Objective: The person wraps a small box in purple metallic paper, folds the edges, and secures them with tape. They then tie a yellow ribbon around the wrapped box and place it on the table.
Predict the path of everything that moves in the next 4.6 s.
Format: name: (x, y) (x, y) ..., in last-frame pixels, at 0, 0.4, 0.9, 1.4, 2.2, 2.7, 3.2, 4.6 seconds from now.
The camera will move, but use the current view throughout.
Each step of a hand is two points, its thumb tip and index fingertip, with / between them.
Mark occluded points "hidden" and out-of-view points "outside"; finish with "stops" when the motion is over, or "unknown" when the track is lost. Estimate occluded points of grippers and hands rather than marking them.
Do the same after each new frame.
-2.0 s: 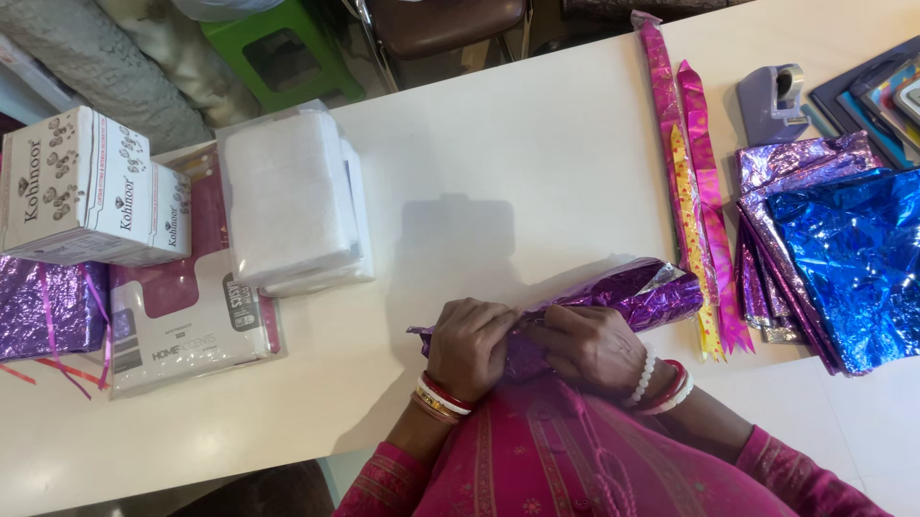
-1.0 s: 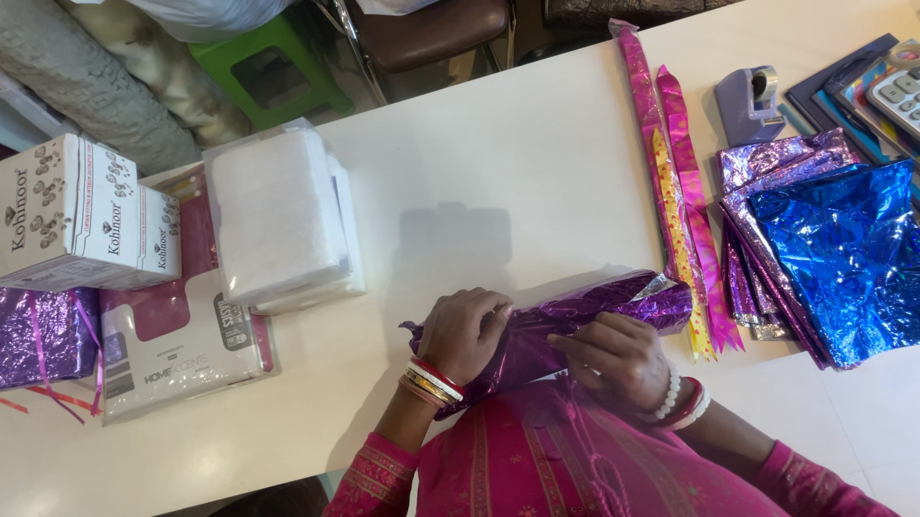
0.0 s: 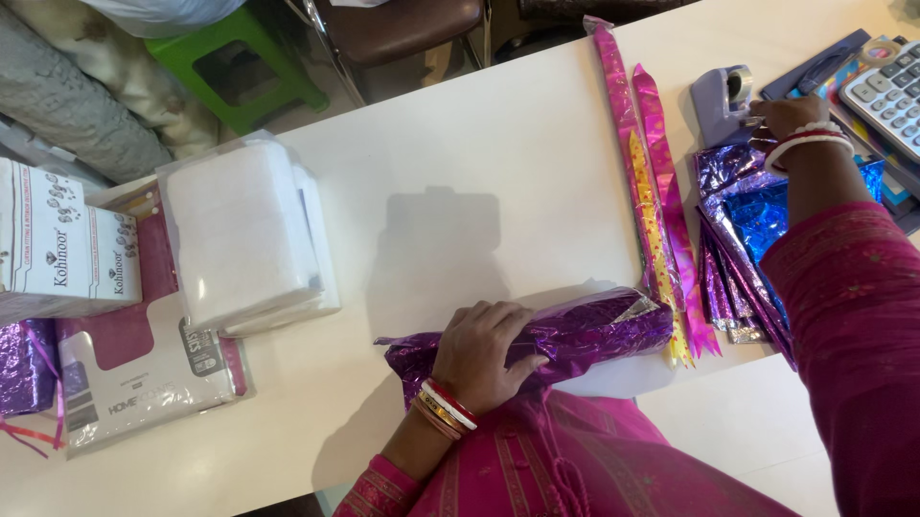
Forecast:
box wrapped in purple metallic paper: (539, 339) (540, 336) (538, 334) (539, 333) (538, 345) (538, 360) (561, 342) (561, 342)
lilac and silver foil sheet: (730, 169) (730, 169) (730, 169) (718, 171) (605, 240) (611, 248) (608, 213) (785, 238)
blue foil sheet: (762, 218) (762, 218) (762, 218) (762, 218) (780, 279) (706, 292) stops
piece of clear tape: hidden hidden (738, 125) (726, 139) (610, 260) (601, 259) (645, 229) (889, 241)
left hand: (546, 362)/(528, 314) (541, 357)/(527, 315) (537, 354)/(527, 315) (540, 350)/(526, 314) (534, 346)/(527, 321) (602, 328)/(562, 263) (542, 213)/(528, 233) (691, 222)/(686, 209)
right hand: (758, 99)/(749, 99) (742, 110)/(734, 107) (745, 116)/(742, 123) (731, 135)/(741, 137) (612, 267)/(612, 269) (603, 263)/(608, 266) (645, 234)/(653, 232) (908, 250)/(907, 253)

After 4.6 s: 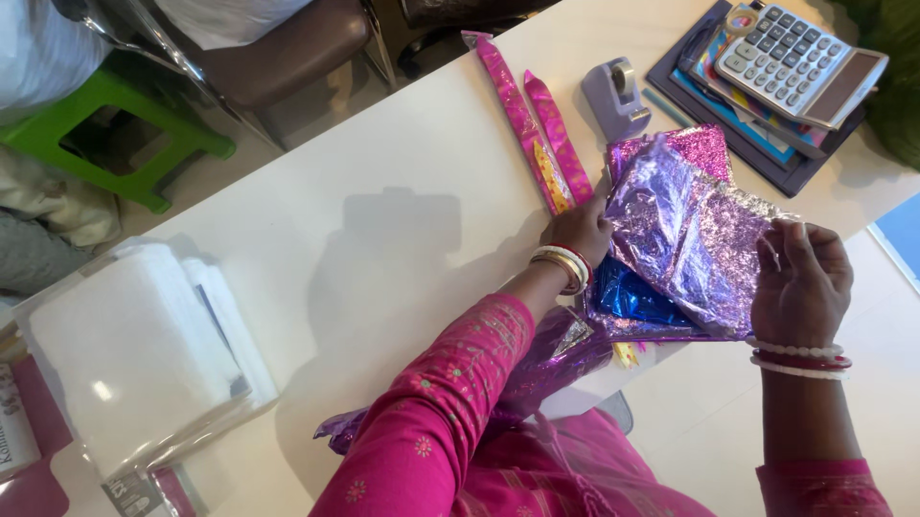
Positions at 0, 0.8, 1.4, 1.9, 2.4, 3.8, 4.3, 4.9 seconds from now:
box wrapped in purple metallic paper: (529, 373) (489, 399) (485, 410) (485, 413) (485, 411) (463, 413) (466, 402) (373, 295)
lilac and silver foil sheet: (693, 237) (715, 258) stops
piece of clear tape: (783, 221) (501, 370) (493, 382) (487, 386) (485, 381) hidden hidden hidden
left hand: (612, 223)/(606, 210) (492, 376)/(485, 371) (485, 390)/(479, 380) (484, 399)/(472, 378) (480, 381)/(472, 382) (420, 486)/(419, 491) (438, 472)/(418, 443) (420, 364)/(349, 294)
right hand: (801, 228)/(801, 230) (510, 374)/(504, 366) (498, 386)/(499, 352) (502, 386)/(503, 359) (494, 391)/(510, 363) (493, 449)/(427, 370) (478, 452)/(425, 352) (422, 374)/(415, 268)

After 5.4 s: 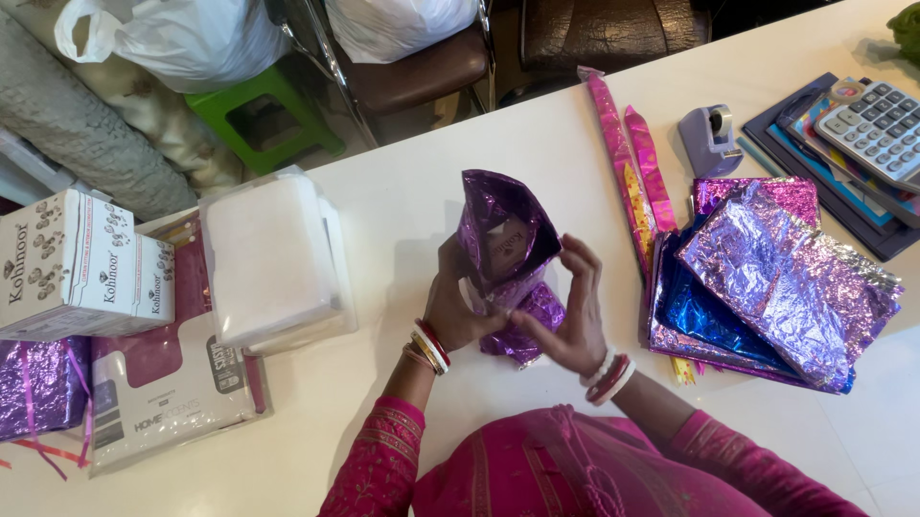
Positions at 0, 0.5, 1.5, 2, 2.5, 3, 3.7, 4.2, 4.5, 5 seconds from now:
box wrapped in purple metallic paper: (512, 258) (515, 279) (523, 283) (523, 281) (518, 285) (517, 285) (518, 284) (524, 290) (526, 301) (527, 301)
left hand: (512, 311)/(468, 229) (517, 310)/(464, 227) (520, 301)/(487, 232) (523, 298)/(471, 226) (525, 303)/(491, 248) (528, 305)/(493, 238) (521, 324)/(492, 308) (504, 302)/(495, 290) (515, 308)/(506, 279) (515, 299)/(515, 288)
right hand: (511, 317)/(556, 245) (511, 308)/(543, 239) (530, 206)/(521, 198) (515, 226)/(483, 196) (478, 222)/(481, 217) (509, 341)/(506, 292) (506, 323)/(510, 315) (507, 316)/(511, 301) (506, 323)/(511, 307) (501, 248)/(530, 220)

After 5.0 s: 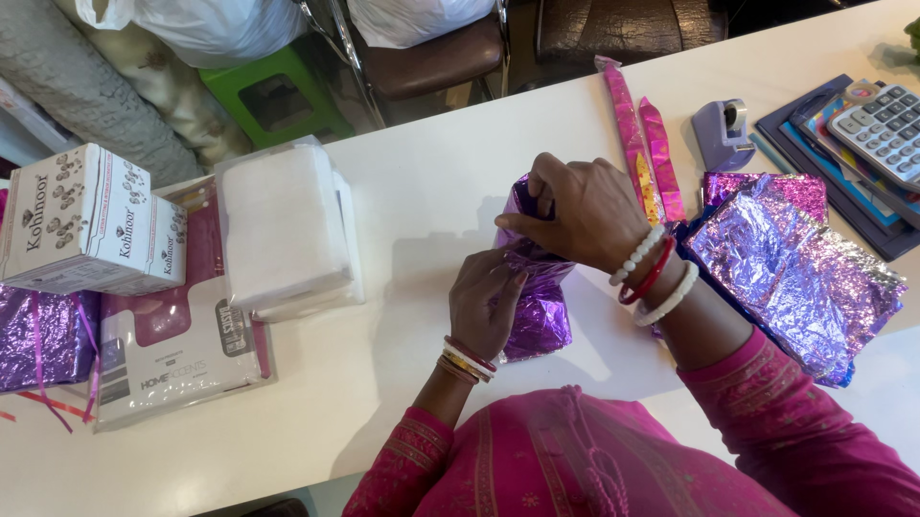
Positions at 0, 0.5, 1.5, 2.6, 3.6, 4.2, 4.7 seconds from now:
left hand: (523, 271)/(523, 262) (522, 263)/(520, 257) (529, 265)/(528, 255) (508, 263)/(507, 261) (530, 272)/(531, 260) (535, 275)/(534, 269) (522, 246)/(507, 217)
right hand: (512, 220)/(542, 194) (536, 213)/(529, 188) (529, 261)/(545, 250) (599, 225)/(617, 204) (531, 277)/(551, 226) (538, 276)/(539, 239) (555, 261)/(549, 247)

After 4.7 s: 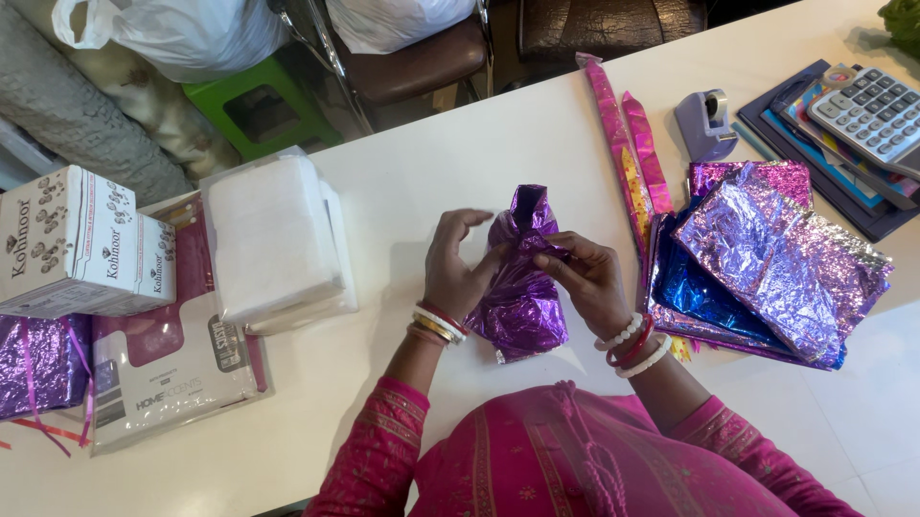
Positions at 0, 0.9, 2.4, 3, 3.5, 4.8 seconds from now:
left hand: (507, 249)/(491, 221) (515, 220)/(528, 187) (505, 178)/(513, 158) (516, 169)/(523, 167) (511, 275)/(488, 269) (508, 261)/(505, 267)
right hand: (541, 262)/(534, 249) (540, 259)/(537, 251) (534, 269)/(536, 262) (534, 272)/(534, 264) (538, 267)/(531, 254) (524, 275)/(516, 193)

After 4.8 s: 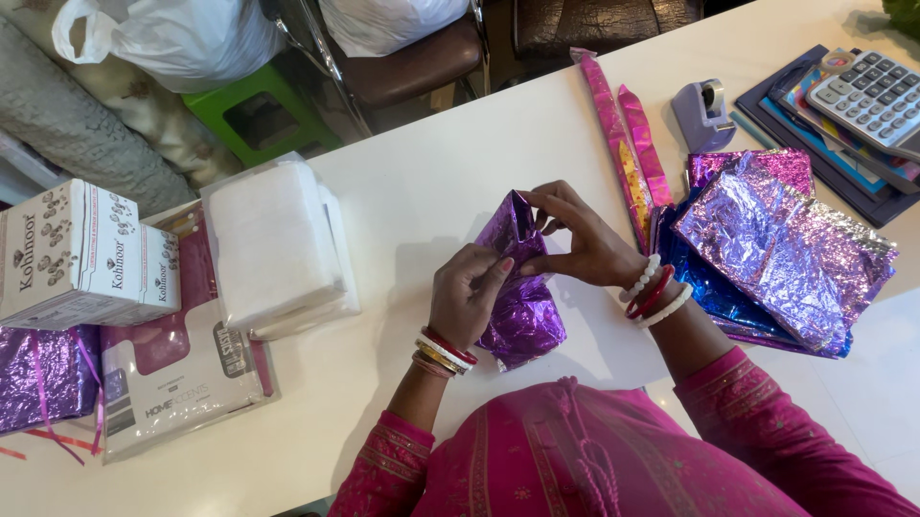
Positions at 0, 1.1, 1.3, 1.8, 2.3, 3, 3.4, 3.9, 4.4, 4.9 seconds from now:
left hand: (507, 259)/(504, 265) (508, 255)/(508, 264) (506, 248)/(504, 248) (497, 241)/(489, 227) (490, 238)/(491, 261) (493, 281)/(478, 278) (493, 270)/(484, 276) (517, 243)/(511, 241) (500, 236)/(495, 249) (520, 270)/(506, 237)
right hand: (524, 273)/(514, 191) (529, 268)/(517, 252) (518, 255)/(524, 249) (521, 225)/(544, 248) (511, 273)/(516, 236) (511, 254)/(526, 242) (509, 253)/(526, 248) (516, 240)/(528, 245) (525, 266)/(532, 246) (530, 255)/(538, 249)

